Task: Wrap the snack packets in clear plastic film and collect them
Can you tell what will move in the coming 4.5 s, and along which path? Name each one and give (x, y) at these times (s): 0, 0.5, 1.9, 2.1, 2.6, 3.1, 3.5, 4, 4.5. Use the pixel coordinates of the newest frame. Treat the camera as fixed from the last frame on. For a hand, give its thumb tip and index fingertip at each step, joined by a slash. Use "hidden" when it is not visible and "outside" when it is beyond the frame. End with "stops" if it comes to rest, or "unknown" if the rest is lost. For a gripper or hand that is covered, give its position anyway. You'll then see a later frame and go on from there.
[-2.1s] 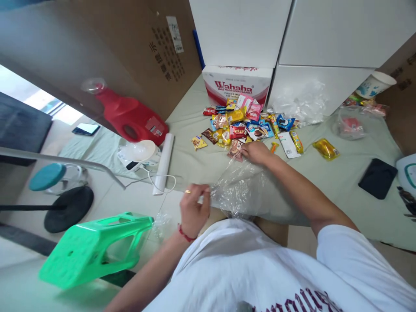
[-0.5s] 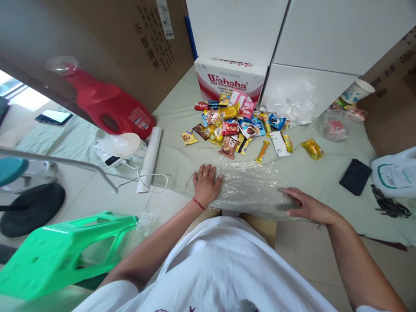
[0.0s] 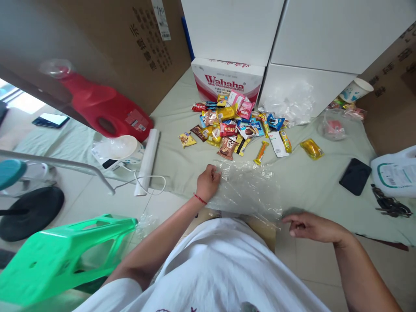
clear plastic film sheet: (250, 191) (247, 188) (236, 184) (238, 186) (238, 186) (238, 186) (232, 189) (236, 184) (237, 166)
orange-yellow snack stick: (261, 153) (261, 153) (236, 169) (242, 176) (242, 176) (232, 177) (241, 180) stops
yellow snack stick: (265, 124) (265, 124) (236, 165) (243, 168) (243, 168) (234, 167) (243, 169) stops
left hand: (218, 172)/(215, 171) (230, 177)/(233, 169) (226, 166)/(229, 156) (224, 166)/(227, 157) (225, 167)/(227, 156) (225, 167)/(227, 157) (215, 171)/(217, 162) (209, 187)/(212, 191) (203, 159)/(210, 157)
right hand: (288, 222)/(284, 220) (260, 163)/(257, 162) (248, 175)/(243, 167) (255, 158)/(252, 148) (274, 124)/(274, 120) (234, 177)/(233, 165) (249, 210)/(247, 194) (266, 189)/(259, 189) (255, 153)/(255, 150)

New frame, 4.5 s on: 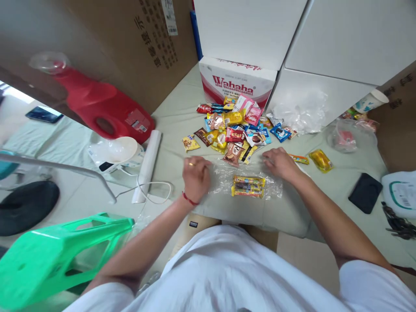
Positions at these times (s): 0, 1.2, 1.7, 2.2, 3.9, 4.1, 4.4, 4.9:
clear plastic film sheet: (244, 178) (245, 189) (249, 188) (252, 191) (349, 136) stops
orange-yellow snack stick: (248, 193) (242, 194) (248, 190) (251, 194) (349, 137) stops
clear bag of plastic films: (301, 111) (301, 111) (301, 111) (301, 111) (301, 111) (301, 111) (301, 111) (293, 113)
left hand: (208, 169)/(215, 166) (219, 174)/(215, 173) (242, 186)/(245, 195) (245, 190)/(235, 179) (210, 192)/(215, 189) (212, 193)/(217, 190) (210, 194)/(217, 192) (218, 186)/(222, 186)
right hand: (263, 163)/(262, 159) (252, 202)/(239, 197) (252, 205)/(243, 201) (267, 193)/(267, 192) (316, 139)/(312, 138) (307, 135)/(304, 135) (288, 106)/(293, 96) (292, 114)/(299, 120)

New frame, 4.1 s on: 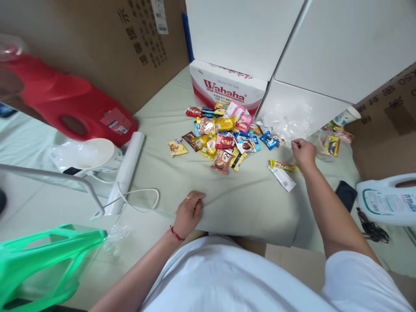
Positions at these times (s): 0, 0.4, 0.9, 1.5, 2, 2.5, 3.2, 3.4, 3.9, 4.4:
clear plastic film sheet: hidden hidden hidden (218, 172) (220, 184) (201, 208) (215, 195) (221, 192) (227, 191) (228, 195)
small folded plastic film: hidden hidden hidden (237, 186) (238, 184) (255, 161) (262, 167) stops
left hand: (199, 202)/(205, 199) (197, 203)/(205, 201) (206, 195)/(210, 195) (210, 169)/(208, 174) (213, 173)/(212, 177) (192, 188)/(190, 192) (205, 180)/(203, 185) (207, 185)/(198, 185) (222, 194)/(220, 200) (230, 199)/(227, 202)
right hand: (294, 144)/(291, 143) (277, 115)/(282, 106) (281, 124)/(287, 130) (294, 131)/(297, 139) (231, 194)/(229, 195) (257, 166)/(255, 164) (226, 195)/(229, 194) (228, 196)/(229, 199) (234, 192)/(236, 188) (229, 195)/(230, 191)

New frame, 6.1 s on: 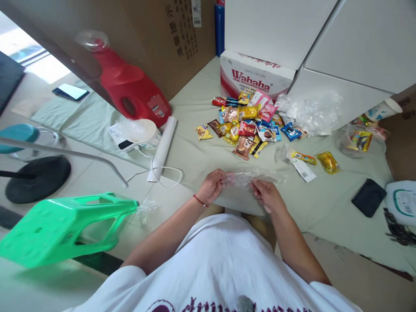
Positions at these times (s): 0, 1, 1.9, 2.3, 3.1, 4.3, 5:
clear plastic film sheet: (250, 180) (249, 189) (241, 195) (251, 201) (252, 194) (257, 189) (255, 193)
brown snack packet: (243, 147) (243, 147) (243, 147) (243, 147) (243, 147) (242, 147) (251, 179)
left hand: (228, 176)/(223, 177) (234, 166)/(228, 173) (225, 190)/(221, 183) (239, 192)/(238, 191) (226, 165)/(226, 178) (241, 181)/(244, 171) (236, 170)/(241, 161)
right hand: (254, 178)/(251, 187) (274, 201)/(275, 202) (258, 199)/(252, 196) (260, 193)/(258, 195) (270, 173)/(268, 177) (244, 146)/(237, 145) (253, 168)/(252, 169)

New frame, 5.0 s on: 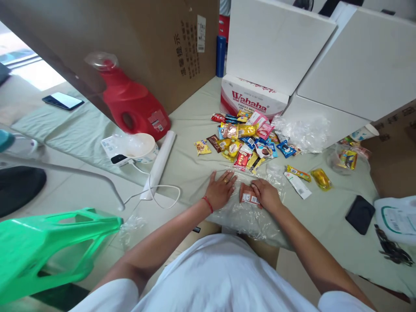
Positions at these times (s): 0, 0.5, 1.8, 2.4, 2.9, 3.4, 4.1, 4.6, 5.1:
clear plastic film sheet: (254, 211) (254, 211) (250, 206) (248, 188) (251, 187) (252, 190) (249, 196) (248, 195) (257, 191)
red snack packet: (242, 159) (241, 161) (251, 195) (251, 195) (254, 194) (254, 194) (245, 196) (246, 194) (254, 193)
left hand: (235, 187)/(240, 178) (235, 191)/(239, 180) (223, 221)/(224, 223) (205, 169)/(206, 165) (248, 201)/(256, 193) (247, 201)/(255, 193) (235, 205)/(246, 206) (231, 199)/(226, 200) (249, 192)/(252, 194)
right hand: (252, 184)/(250, 185) (256, 163)/(245, 160) (272, 233)/(265, 230) (276, 187)/(277, 190) (254, 171)/(253, 169) (248, 167)/(249, 169) (251, 204)/(241, 200) (251, 204)/(242, 204) (272, 198)/(262, 195)

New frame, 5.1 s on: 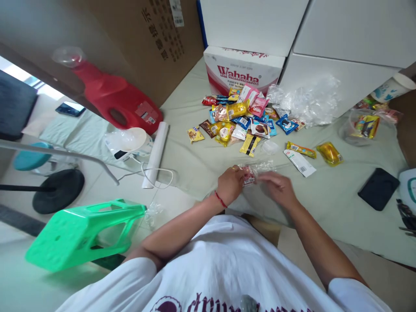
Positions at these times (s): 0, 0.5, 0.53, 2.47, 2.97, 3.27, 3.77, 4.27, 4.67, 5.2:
clear plastic film sheet: (251, 173) (248, 176) (247, 176) (378, 116) stops
red snack packet: (248, 176) (246, 176) (245, 176) (378, 116) stops
clear plastic film sheet: hidden hidden hidden hidden hidden hidden (237, 170) (233, 179) (248, 176) (245, 179)
left hand: (243, 175)/(247, 177) (248, 178)/(238, 173) (248, 178)/(239, 173) (204, 184)/(208, 184) (203, 186)/(207, 186) (203, 186)/(206, 187) (237, 178)/(236, 177) (226, 179)/(221, 184) (226, 179)/(222, 184) (234, 169)/(236, 176)
right hand: (266, 179)/(256, 176) (260, 170)/(258, 171) (257, 172)/(254, 174) (359, 127)/(382, 120) (338, 112)/(334, 112) (305, 96)/(310, 96) (239, 176)/(244, 179) (255, 177)/(261, 171) (260, 166)/(261, 170) (256, 171)/(259, 174)

